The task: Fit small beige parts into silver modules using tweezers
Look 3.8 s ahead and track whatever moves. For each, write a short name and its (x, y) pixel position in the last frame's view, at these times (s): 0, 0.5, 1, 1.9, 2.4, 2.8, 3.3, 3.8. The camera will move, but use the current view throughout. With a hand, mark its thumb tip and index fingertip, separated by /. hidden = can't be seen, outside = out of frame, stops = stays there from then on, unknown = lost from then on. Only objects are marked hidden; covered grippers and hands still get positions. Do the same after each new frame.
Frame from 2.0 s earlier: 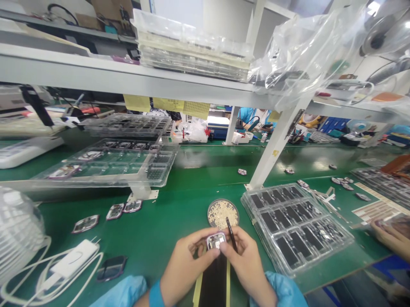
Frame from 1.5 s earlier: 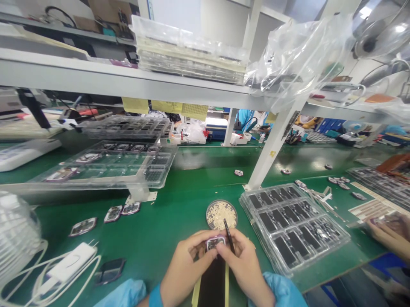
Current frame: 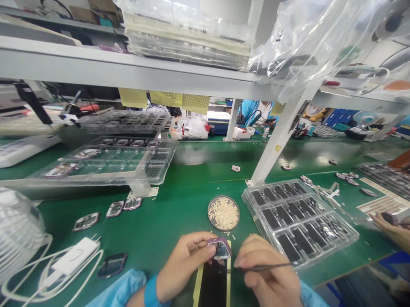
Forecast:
black tweezers: (264, 267) (257, 271) (238, 240) (235, 237) (234, 236) (234, 236) (228, 237) (223, 237)
silver module with purple rim: (219, 249) (218, 249) (217, 248) (214, 244) (212, 241) (210, 244) (205, 248) (196, 251)
left hand: (219, 246)/(224, 246) (218, 244)/(224, 241) (222, 243)/(227, 237) (218, 238)/(220, 231) (216, 243)/(220, 233) (215, 242)/(219, 234) (210, 244)/(218, 232) (207, 240)/(217, 230)
right hand: (252, 281)/(241, 268) (238, 276)/(232, 263) (236, 232)/(234, 240) unknown

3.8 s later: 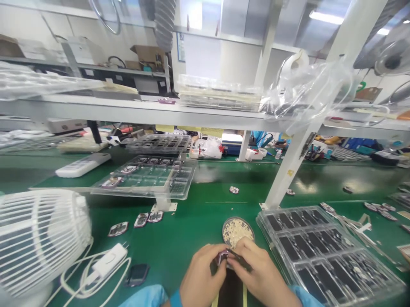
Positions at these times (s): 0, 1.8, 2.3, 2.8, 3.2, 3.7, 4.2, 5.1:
black tweezers: (240, 259) (270, 261) (260, 263) (269, 265) (266, 275) (263, 275) (264, 276) (265, 272)
silver module with purple rim: (222, 258) (208, 192) stops
silver module with purple rim: (234, 189) (229, 191) (231, 269) (230, 267) (232, 270) (231, 270) (231, 270) (231, 267)
left hand: (223, 261)/(233, 251) (233, 193)/(228, 189) (227, 294)/(236, 265) (235, 275)/(236, 268) (231, 267)/(234, 266) (231, 268)/(234, 266) (230, 266)/(233, 261) (236, 272)/(236, 261)
right hand: (232, 258)/(231, 261) (258, 262)/(254, 265) (250, 263)/(248, 265) (260, 264)/(259, 266) (252, 273)/(249, 272) stops

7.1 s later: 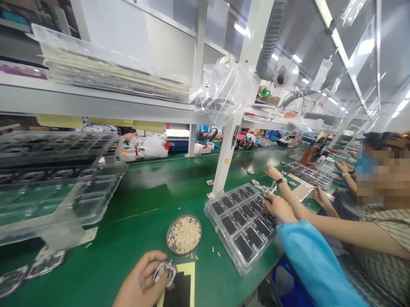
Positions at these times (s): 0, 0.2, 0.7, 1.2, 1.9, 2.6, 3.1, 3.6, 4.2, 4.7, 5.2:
black tweezers: (267, 200) (267, 199) (230, 240) (193, 258) (193, 257) (189, 263) (186, 257) (190, 262) (194, 263) (186, 261) (182, 267)
silver module with purple rim: (165, 274) (164, 280) (158, 277) (161, 270) (157, 271) (156, 275) (159, 269) (159, 276) (158, 276) (147, 278) (142, 285)
small dark circuit board: (266, 202) (265, 201) (220, 248) (176, 270) (174, 270) (176, 274) (174, 269) hidden hidden hidden hidden
left hand: (173, 266)/(167, 257) (173, 267)/(170, 266) (169, 263)/(178, 261) (177, 288)/(179, 255) (176, 279)/(178, 255) (175, 278)/(180, 266) (175, 275)/(180, 265) (175, 282)/(182, 269) (174, 280)/(179, 274) (169, 276)/(177, 267) (167, 280)/(177, 270)
right hand: (264, 201)/(265, 200) (264, 201)/(266, 201) (221, 244)/(225, 244) (180, 267)/(187, 280) (177, 268)/(186, 268) (176, 270)/(183, 274) (174, 269)/(181, 271) (170, 284)/(186, 275) (172, 276)/(183, 278) (177, 269)/(177, 271) (177, 270)/(175, 278)

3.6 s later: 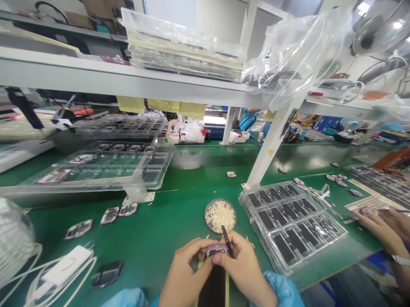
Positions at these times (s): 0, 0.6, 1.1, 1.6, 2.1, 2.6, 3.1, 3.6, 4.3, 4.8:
black tweezers: (227, 242) (231, 244) (225, 241) (220, 243) (235, 219) (254, 239) (255, 235) (241, 239) stops
silver module with purple rim: (216, 251) (216, 251) (207, 249) (201, 253) (207, 242) (197, 184) (183, 171) stops
silver module with purple rim: (231, 174) (231, 174) (231, 174) (231, 174) (231, 174) (231, 174) (224, 174) (211, 253) stops
left hand: (214, 254)/(220, 246) (214, 252)/(218, 248) (209, 247)/(216, 242) (207, 249)/(215, 244) (206, 239)/(212, 232) (189, 187)/(193, 183) (223, 179)/(221, 173) (214, 246)/(211, 242) (212, 249)/(213, 249) (210, 250)/(212, 249)
right hand: (211, 254)/(223, 252) (212, 248)/(220, 253) (217, 244)/(217, 246) (216, 245)/(214, 251) (231, 219)/(229, 223) (245, 237)/(239, 243) (242, 235)/(238, 237) (231, 241)/(230, 241) stops

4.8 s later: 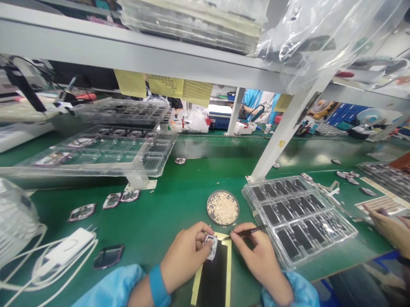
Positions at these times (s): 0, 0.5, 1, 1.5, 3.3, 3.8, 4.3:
black tweezers: (245, 233) (246, 233) (244, 240) (246, 248) (331, 221) (283, 231) (228, 236)
silver module with purple rim: (210, 246) (210, 246) (211, 246) (211, 245) hidden hidden (218, 273)
small dark circuit board: hidden hidden hidden hidden (323, 220) (275, 235) (227, 244)
right hand: (234, 233)/(234, 234) (235, 233)/(235, 235) (230, 240)/(231, 241) (232, 246)/(230, 246) (324, 229)/(325, 219) (276, 237)/(279, 232) (223, 257)/(219, 233)

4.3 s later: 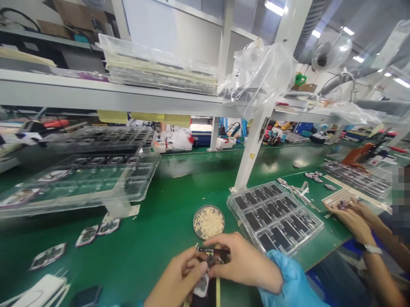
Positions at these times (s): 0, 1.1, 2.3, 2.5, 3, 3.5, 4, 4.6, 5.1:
black tweezers: (213, 250) (217, 245) (216, 240) (212, 244) (217, 244) (212, 250) (208, 250) (209, 239) (243, 249)
silver module with purple rim: (201, 284) (200, 256) (201, 252) (200, 252) (201, 252) (197, 253) (196, 252) (196, 246) (179, 196)
small dark circuit board: (213, 258) (199, 255) (200, 251) (199, 251) hidden hidden hidden hidden hidden
left hand: (210, 262)/(208, 268) (196, 253)/(204, 241) (205, 258)/(206, 240) (204, 254)/(206, 241) (200, 255)/(206, 249) (197, 254)/(204, 245) (196, 253)/(204, 245) (196, 248)/(199, 242) (181, 197)/(181, 194)
right hand: (210, 272)/(205, 248) (204, 257)/(208, 263) (201, 251)/(205, 246) (200, 251)/(202, 251) (203, 251)/(204, 252) (204, 252)/(202, 251) (203, 252)/(199, 251) (203, 245)/(203, 238) (236, 245)/(230, 254)

